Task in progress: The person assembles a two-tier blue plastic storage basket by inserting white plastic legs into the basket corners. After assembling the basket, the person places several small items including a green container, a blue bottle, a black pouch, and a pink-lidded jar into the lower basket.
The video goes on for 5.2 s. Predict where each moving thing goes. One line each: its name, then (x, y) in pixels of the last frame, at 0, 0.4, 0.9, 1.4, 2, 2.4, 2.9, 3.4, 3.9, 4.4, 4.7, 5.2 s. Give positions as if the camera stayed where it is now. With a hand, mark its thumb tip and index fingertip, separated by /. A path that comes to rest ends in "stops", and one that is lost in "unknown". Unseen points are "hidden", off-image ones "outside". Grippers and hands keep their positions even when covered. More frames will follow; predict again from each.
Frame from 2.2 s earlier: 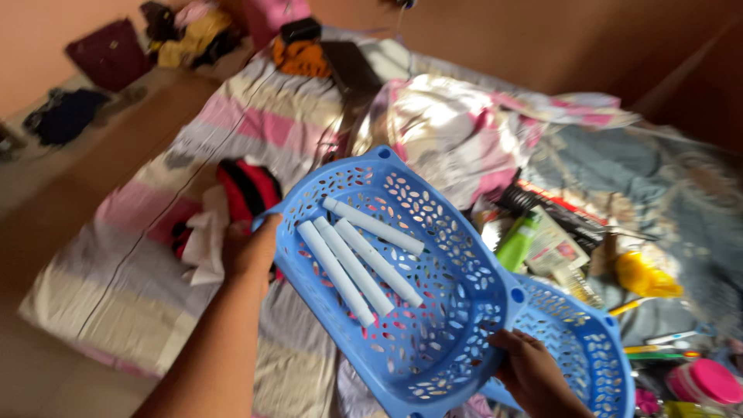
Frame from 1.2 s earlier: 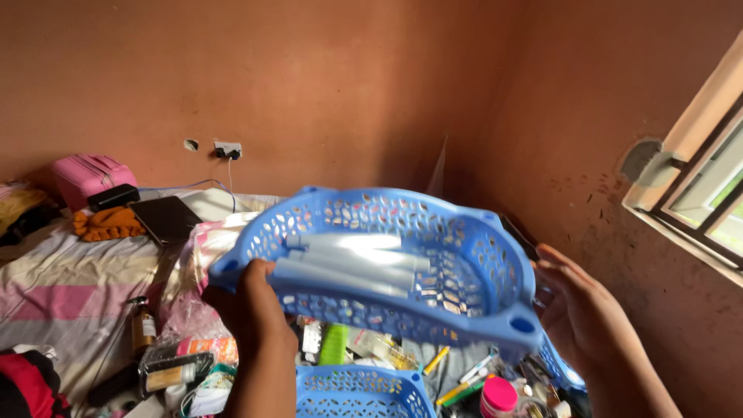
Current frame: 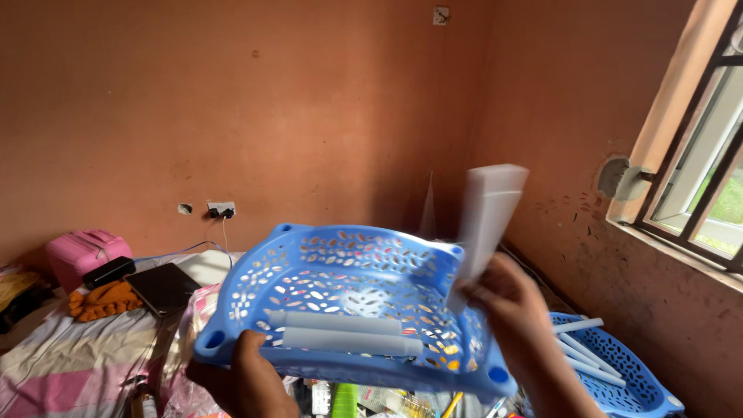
blue perforated plastic basket: (354, 308) (327, 282) (335, 289) (326, 291) (284, 271) (313, 272) (333, 271) (347, 259) (394, 270) (386, 270) (374, 269) (391, 247)
white plastic leg: (484, 235) (493, 352) (464, 338) (459, 337) (439, 297) (456, 323) (470, 338) (480, 342) (470, 354) (468, 354) (458, 357) (473, 347)
white plastic leg: (351, 343) (331, 303) (337, 302) (329, 291) (289, 273) (309, 272) (323, 300) (331, 315) (392, 303) (349, 302) (337, 295) (344, 285)
white plastic leg: (337, 325) (315, 292) (341, 285) (330, 280) (290, 264) (306, 261) (320, 287) (329, 302) (392, 293) (351, 294) (342, 288) (349, 276)
white plastic leg: hidden hidden (324, 274) (315, 270) (279, 260) (297, 252) (313, 275) (323, 286) hidden hidden hidden (353, 267)
left hand: (256, 331)/(211, 337) (239, 317)/(190, 331) (239, 320)/(190, 333) (239, 324)/(188, 337) (203, 320)/(152, 335) (216, 320)/(164, 335) (235, 317)/(185, 327) (259, 307)/(215, 297) (405, 265)/(373, 246) (489, 324)/(453, 311) (482, 317)/(448, 306) (492, 319)/(458, 303)
right hand: (460, 285)/(461, 269) (504, 342)/(486, 343) (475, 328)/(450, 330) (473, 322)/(443, 326) (468, 402)/(448, 409) (463, 334)/(430, 340) (478, 347)/(453, 345) (497, 312)/(472, 321) (482, 325)/(464, 314) (474, 327)/(455, 329) (470, 337)/(443, 342) (477, 323)/(452, 326)

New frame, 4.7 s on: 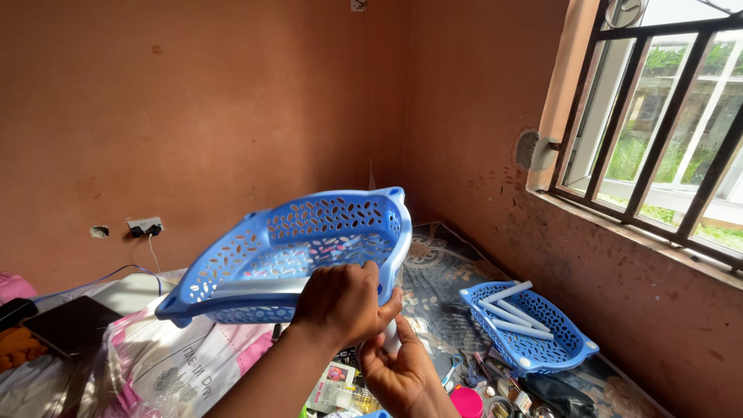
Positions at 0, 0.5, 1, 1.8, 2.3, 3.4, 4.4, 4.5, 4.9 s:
blue perforated plastic basket: (296, 261) (310, 237) (337, 211) (370, 207) (354, 213) (349, 220) (338, 211) (337, 212) (330, 210)
white plastic leg: (391, 334) (404, 323) (405, 319) (433, 319) (444, 346) hidden (401, 312) (399, 320) (402, 309)
white plastic leg: (258, 294) (263, 282) (277, 239) (308, 244) (295, 238) (288, 245) hidden hidden hidden
white plastic leg: (262, 286) (268, 272) (281, 230) (313, 232) (302, 230) (294, 236) hidden hidden hidden
white plastic leg: hidden (272, 262) (290, 223) (322, 221) (309, 225) (302, 231) hidden hidden hidden
left hand: (400, 294)/(368, 288) (406, 294)/(373, 283) (413, 280)/(384, 267) (437, 286)/(404, 274) (419, 268)/(388, 261) (414, 271)/(379, 267) (402, 251)/(367, 251) (400, 250)/(364, 251) (393, 247)/(357, 248)
right hand: (402, 313)/(376, 323) (406, 299)/(384, 306) (412, 298)/(399, 299) (441, 300)/(429, 289) (474, 330)/(466, 334) (408, 364)/(383, 367) (383, 340)/(394, 331) (385, 335)/(398, 327) (408, 340)/(407, 329)

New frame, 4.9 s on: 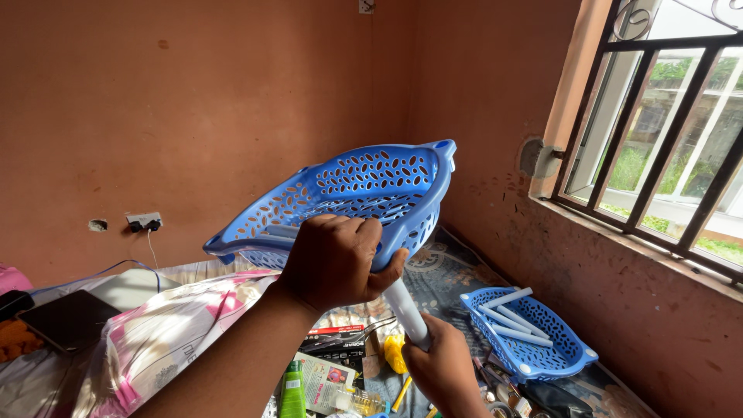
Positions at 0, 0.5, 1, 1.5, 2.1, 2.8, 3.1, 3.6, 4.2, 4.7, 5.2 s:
blue perforated plastic basket: (339, 211) (344, 215) (354, 226) (352, 224) (352, 236) (312, 255) (357, 229) (386, 246) (385, 263) (412, 230) (425, 237)
white plastic leg: (406, 313) (398, 321) (406, 317) (403, 324) (409, 333) (371, 364) (334, 366) (307, 322) (284, 283) (299, 217) (300, 226)
white plastic leg: hidden hidden hidden hidden hidden hidden (276, 224) (386, 248) (395, 286) (393, 252) (390, 267)
white plastic leg: hidden hidden hidden hidden hidden hidden (293, 222) (418, 262) (422, 288) (408, 260) (412, 251)
white plastic leg: hidden hidden hidden hidden hidden hidden (311, 221) (436, 265) (435, 271) (433, 276) hidden
left hand: (403, 250)/(365, 250) (407, 251)/(368, 253) (415, 253)/(375, 255) (418, 256)/(377, 258) (422, 285)/(377, 272) (389, 321)/(351, 295) (338, 317)/(321, 286) (280, 286)/(294, 276) (380, 334)/(388, 336) (360, 310)/(374, 311) (341, 309)/(368, 305)
right hand: (412, 345)/(411, 335) (392, 347)/(391, 335) (398, 349)/(399, 339) (391, 351)/(390, 345) (391, 342)/(391, 336) (351, 400)/(346, 388) (444, 299)/(434, 273) (458, 306)/(469, 264) (443, 289)/(483, 233) (424, 295)/(399, 282) (414, 295)/(403, 263)

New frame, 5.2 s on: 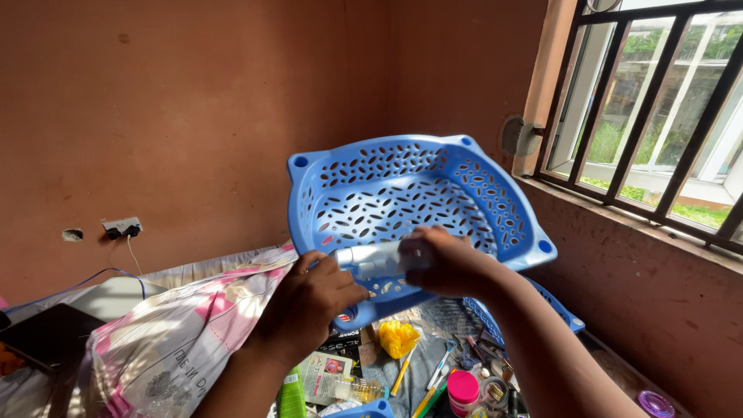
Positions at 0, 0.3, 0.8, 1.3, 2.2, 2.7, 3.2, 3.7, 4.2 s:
blue perforated plastic basket: (416, 223) (389, 204) (380, 206) (364, 203) (347, 226) (339, 193) (364, 190) (360, 209) (353, 226)
white plastic leg: (288, 221) (289, 226) (278, 256) (261, 269) (234, 315) (244, 294) (268, 277) (272, 312) (242, 309)
white plastic leg: (383, 255) (517, 183) (491, 285) (401, 350) (385, 373) (392, 334) (420, 302) (415, 304) (397, 368)
white plastic leg: (403, 238) (406, 232) (410, 222) (396, 215) (304, 237) (301, 211) (322, 201) (318, 230) (307, 237)
white plastic leg: hidden hidden hidden hidden (325, 232) (326, 199) (346, 195) (343, 222) (335, 230)
left hand: (336, 301)/(363, 295) (358, 253)/(373, 240) (380, 276)/(393, 248) (375, 270)/(386, 241) (348, 287)/(367, 255) (362, 241)/(376, 214) (391, 239)/(404, 215) (399, 264)/(403, 247) (387, 283)/(394, 261)
right hand: (408, 281)/(396, 250) (511, 178)/(526, 161) (484, 245)/(489, 240) (370, 310)/(362, 301) (342, 329)/(338, 313) (386, 299)/(386, 296) (412, 287)/(405, 276) (415, 288)/(403, 280) (404, 302)/(388, 306)

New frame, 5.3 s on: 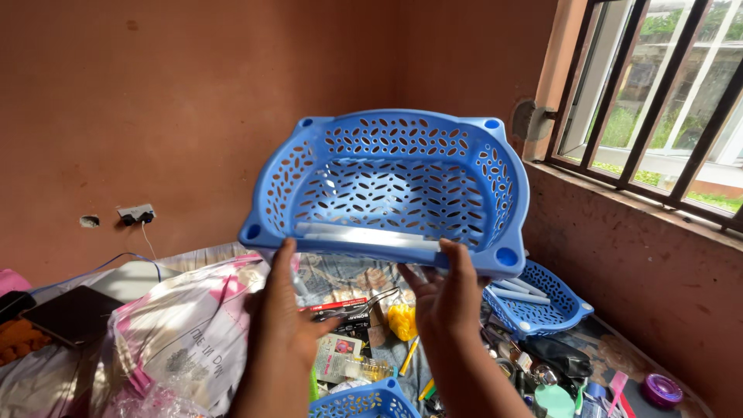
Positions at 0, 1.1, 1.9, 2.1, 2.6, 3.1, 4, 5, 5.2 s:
blue perforated plastic basket: (389, 192) (328, 251) (262, 254) (261, 245) (260, 256) (266, 259) (287, 216) (377, 243) (413, 259)
white plastic leg: (360, 232) (300, 311) (415, 315) (400, 314) (398, 309) (400, 317) (414, 308) hidden hidden
white plastic leg: (374, 243) (290, 279) hidden hidden hidden (298, 305) (281, 279) (309, 259) (348, 263)
left hand: (291, 246)/(284, 266) (279, 314)/(261, 287) (236, 290)/(245, 293) (240, 291)/(243, 295) (249, 297)/(257, 299) (258, 306)/(259, 303) (286, 280)/(262, 265) (355, 329)/(332, 281) (367, 346)/(356, 282)
right hand: (445, 247)/(464, 241) (348, 351)/(339, 318) (421, 295)/(399, 304) (409, 288)/(381, 302) (410, 289)/(381, 303) (410, 289)/(387, 314) (435, 260)/(428, 249) (348, 300)/(358, 270) (360, 313)/(366, 275)

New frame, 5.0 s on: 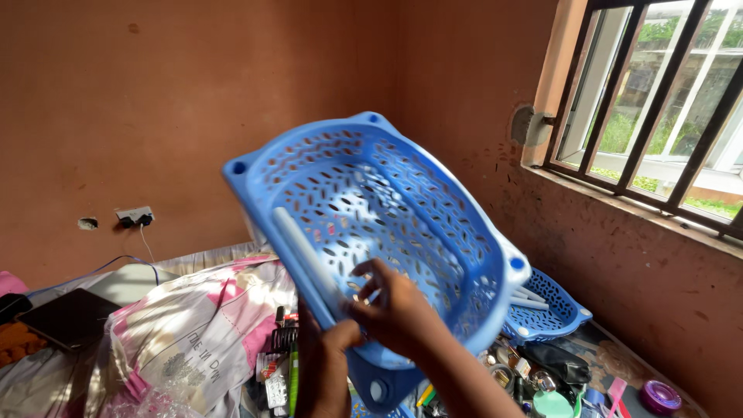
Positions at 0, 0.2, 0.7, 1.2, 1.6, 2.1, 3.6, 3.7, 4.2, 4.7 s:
blue perforated plastic basket: (377, 246) (413, 262) (312, 224) (342, 251) (326, 254) (362, 348) (361, 353) (333, 359) (309, 386) (322, 405)
white plastic leg: hidden hidden (341, 354) (317, 384) (351, 376) hidden hidden hidden hidden hidden
white plastic leg: (310, 261) (348, 266) (591, 248) (517, 242) (447, 237) (447, 262) (413, 274) (400, 268) hidden hidden
left hand: (355, 331)/(332, 284) (368, 349)/(357, 285) (274, 277)/(281, 263) (274, 302)/(274, 289) (376, 292)/(352, 230) (332, 317)/(311, 262) (355, 324)/(327, 282) (354, 306)/(329, 269) (314, 306)/(298, 284) outside
right hand: (349, 303)/(358, 273) (360, 317)/(366, 279) (565, 221)/(545, 220) (467, 236)/(456, 237) (389, 230)/(383, 223) (401, 250)/(393, 246) (377, 276)/(372, 284) (377, 283)/(373, 280) (416, 346)/(420, 322) (436, 368)/(437, 353)

